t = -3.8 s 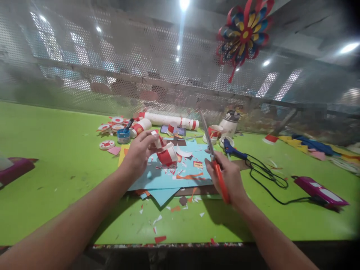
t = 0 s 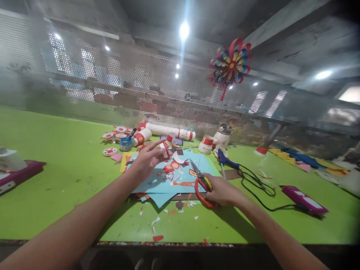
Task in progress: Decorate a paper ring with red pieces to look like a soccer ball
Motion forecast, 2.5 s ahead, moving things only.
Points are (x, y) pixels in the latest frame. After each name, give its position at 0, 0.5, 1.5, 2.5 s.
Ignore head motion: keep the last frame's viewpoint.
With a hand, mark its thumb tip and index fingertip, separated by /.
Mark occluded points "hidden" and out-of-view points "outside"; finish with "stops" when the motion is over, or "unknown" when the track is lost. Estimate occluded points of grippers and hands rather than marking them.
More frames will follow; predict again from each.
red and yellow scissors: (201, 181) (217, 175) (191, 169) (193, 173)
red and white paper ring: (164, 149) (166, 146) (160, 140) (165, 145)
left hand: (166, 149)/(167, 140) (165, 145)/(168, 138) (164, 140)/(161, 132) (169, 146)/(166, 138)
right hand: (204, 190)/(203, 182) (210, 179)/(210, 179) (185, 179)/(187, 173) (192, 184)/(186, 175)

